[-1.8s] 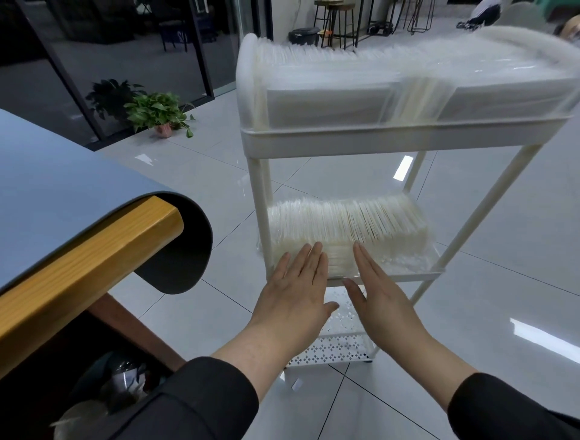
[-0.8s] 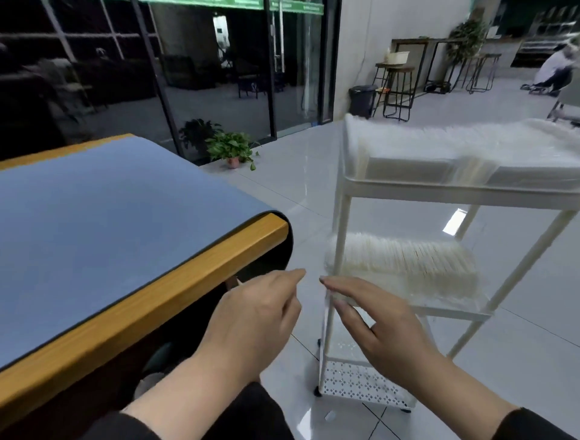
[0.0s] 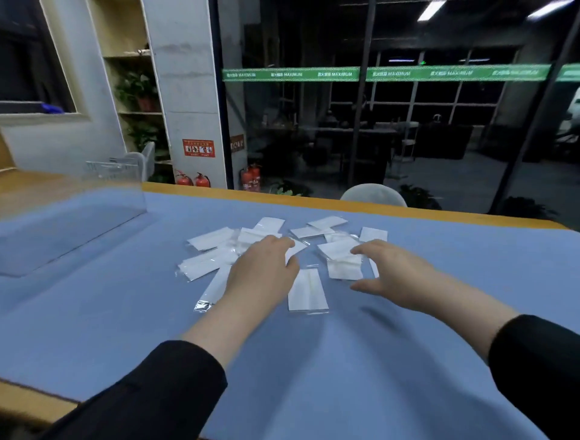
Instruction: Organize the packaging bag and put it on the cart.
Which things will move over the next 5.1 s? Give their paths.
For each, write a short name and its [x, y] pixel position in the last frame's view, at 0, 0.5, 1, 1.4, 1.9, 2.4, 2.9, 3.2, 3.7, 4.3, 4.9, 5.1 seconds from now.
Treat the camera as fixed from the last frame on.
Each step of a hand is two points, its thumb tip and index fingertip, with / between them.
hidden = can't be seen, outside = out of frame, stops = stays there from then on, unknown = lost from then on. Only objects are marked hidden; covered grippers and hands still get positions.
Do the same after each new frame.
stack of white packets in clear wrap: [341, 249] [333, 240] [331, 233] [338, 258] [328, 247] [328, 252] [329, 253] [341, 269] [321, 239] [310, 235] [348, 265] [337, 239]
white packet in clear wrap: [375, 267] [375, 267] [375, 267] [375, 267] [375, 267] [375, 267] [375, 267] [375, 267] [386, 269] [369, 247] hidden hidden
left hand: [290, 253]/[292, 241] [293, 234]/[300, 221] [323, 217]/[306, 205] [328, 247]/[323, 241] [319, 213]/[320, 199] [324, 212]/[304, 247] [316, 221]/[318, 218] [331, 273]/[328, 264] [314, 245]/[307, 228] [302, 238]/[294, 220] [341, 269]/[342, 253] [331, 242]/[317, 219]
right hand: [349, 283]/[351, 248] [343, 246]/[347, 245] [345, 243]/[340, 235] [344, 264]/[344, 248] [342, 258]/[353, 264] [342, 259]/[340, 252] [342, 262]/[344, 252] [366, 233]/[365, 240] [378, 272]/[411, 281] [379, 255]/[379, 261] [353, 269]/[351, 243] [360, 250]/[358, 239]

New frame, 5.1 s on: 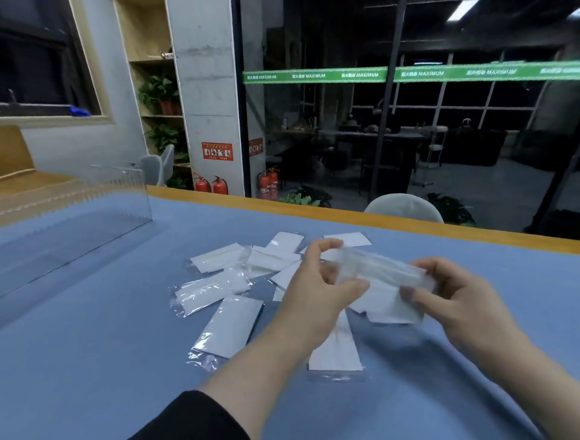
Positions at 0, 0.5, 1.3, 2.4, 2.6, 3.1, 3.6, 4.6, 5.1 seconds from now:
stack of white packets in clear wrap: [376, 277] [245, 239] [261, 252] [295, 271] [290, 276] [290, 255] [302, 264] [317, 246] [353, 305]
white packet in clear wrap: [335, 347] [315, 342] [321, 327] hidden hidden hidden hidden hidden hidden
white packet in clear wrap: [349, 291] [349, 291] hidden [354, 285] [365, 261] [293, 244] hidden hidden hidden
white packet in clear wrap: [393, 310] [393, 310] [393, 310] [393, 310] [393, 310] [393, 310] [372, 300] [320, 246] hidden
left hand: [366, 279]/[348, 247] [252, 234]/[241, 217] [261, 252]/[271, 242] [292, 269]/[297, 254] [285, 266]/[290, 257] [291, 253]/[289, 247] [303, 262]/[305, 250] [240, 217]/[257, 220] [338, 261]/[343, 274]
right hand: [403, 289]/[403, 276] [317, 326]/[363, 329] [339, 321]/[359, 329] [356, 286]/[368, 291] [366, 251]/[378, 267] [370, 277]/[411, 294] [356, 293]/[389, 289] [326, 265]/[326, 245] [350, 315]/[349, 286]

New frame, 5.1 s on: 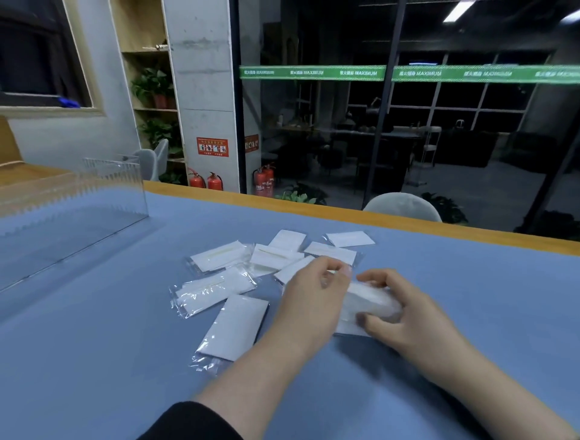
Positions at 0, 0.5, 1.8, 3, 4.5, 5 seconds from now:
stack of white packets in clear wrap: [364, 307] [278, 243] [145, 217] [140, 215] [440, 344] [470, 408]
white packet in clear wrap: [213, 290] [213, 290] [213, 290] [203, 303] hidden hidden
white packet in clear wrap: [218, 257] [218, 257] [222, 256] [221, 283] hidden hidden
left hand: [349, 261]/[353, 274] [274, 218]/[272, 214] [150, 233]/[146, 228] [144, 231]/[140, 225] [329, 309]/[334, 269] [417, 342]/[426, 356]
right hand: [360, 317]/[360, 287] [309, 239]/[311, 234] [216, 260]/[215, 243] [207, 300]/[206, 273] [484, 375]/[473, 338] [469, 422]/[468, 362]

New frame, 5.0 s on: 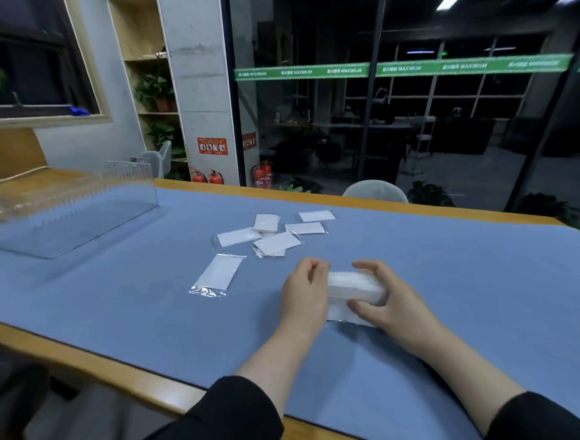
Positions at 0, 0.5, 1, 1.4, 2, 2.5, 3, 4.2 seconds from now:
stack of white packets in clear wrap: [352, 295] [256, 247] [163, 240] [159, 239] [195, 251] [205, 200] [205, 204] [228, 222]
white packet in clear wrap: [218, 273] [218, 273] [215, 273] [214, 270] [213, 246] hidden hidden hidden
white packet in clear wrap: [276, 242] [276, 242] [276, 242] [276, 242] [276, 242] [274, 240] [278, 213] [239, 221]
white packet in clear wrap: [271, 252] [271, 252] [271, 252] [271, 252] [271, 252] [271, 252] [271, 252] [248, 232]
left hand: [324, 261]/[331, 270] [255, 228]/[257, 225] [171, 242]/[161, 241] [168, 244]/[159, 237] [209, 247]/[205, 231] [214, 205]/[203, 194] [210, 209]/[199, 198] [234, 210]/[233, 210]
right hand: [352, 304]/[352, 270] [278, 246]/[277, 237] [223, 263]/[248, 264] [217, 262]/[232, 259] [210, 236]/[226, 247] [279, 243]/[271, 229] [267, 212]/[280, 216] [236, 220]/[238, 197]

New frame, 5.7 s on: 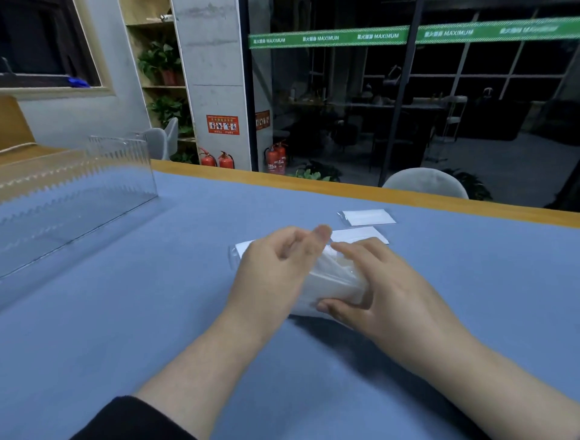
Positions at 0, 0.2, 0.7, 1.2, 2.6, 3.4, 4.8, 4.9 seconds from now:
stack of white packets in clear wrap: [322, 283] [321, 289] [327, 281] [332, 293] [275, 242] [216, 223] [176, 209] [171, 208]
white packet in clear wrap: [367, 217] [367, 217] [367, 217] [367, 217] [368, 216] [360, 238] [318, 258] [312, 257]
white packet in clear wrap: [359, 236] [359, 236] [359, 236] [359, 236] [359, 236] [362, 242] [311, 258] [303, 257]
white packet in clear wrap: [319, 255] [319, 255] [319, 255] [319, 255] [319, 255] [319, 255] [309, 275] [298, 269]
left hand: [329, 225]/[326, 253] [284, 239]/[302, 245] [302, 230]/[308, 241] [332, 231]/[326, 241] [275, 222]/[277, 218] [219, 204]/[211, 213] [174, 194]/[168, 203] [171, 193]/[164, 203]
right hand: [319, 310]/[328, 244] [326, 311]/[340, 236] [331, 300]/[336, 261] [345, 302]/[337, 274] [357, 223]/[360, 215] [355, 244]/[357, 233] [320, 269]/[302, 259] [319, 266]/[300, 261]

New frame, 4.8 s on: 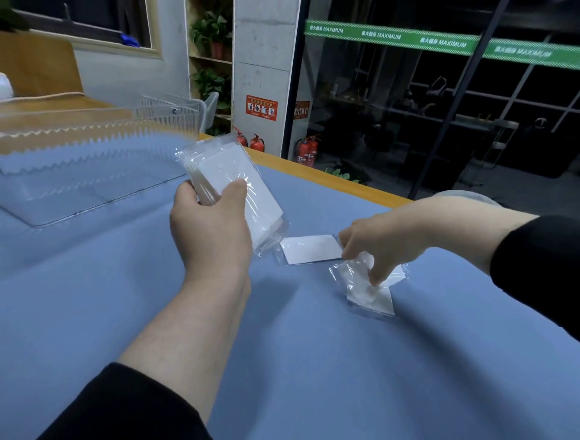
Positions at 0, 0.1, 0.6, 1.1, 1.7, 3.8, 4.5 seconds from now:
stack of white packets in clear wrap: [236, 192] [230, 190] [223, 187] [227, 188] [440, 276] outside hidden
white packet in clear wrap: [370, 274] [367, 273] [322, 237] [318, 241] [508, 290] hidden hidden
white packet in clear wrap: [373, 277] [371, 275] [327, 241] [323, 246] [508, 290] hidden hidden
white packet in clear wrap: [370, 295] [364, 288] [312, 244] [311, 243] [569, 303] hidden hidden
white packet in clear wrap: [311, 249] [311, 249] [311, 249] [298, 255] [508, 298] hidden hidden
left hand: [237, 176]/[228, 184] [234, 174]/[224, 183] [225, 172]/[217, 182] [227, 174]/[219, 183] [410, 221]/[434, 248] outside unknown
right hand: [367, 286]/[346, 270] [369, 282]/[348, 272] [315, 238]/[320, 234] [299, 249]/[318, 230] [475, 272]/[456, 261] outside unknown

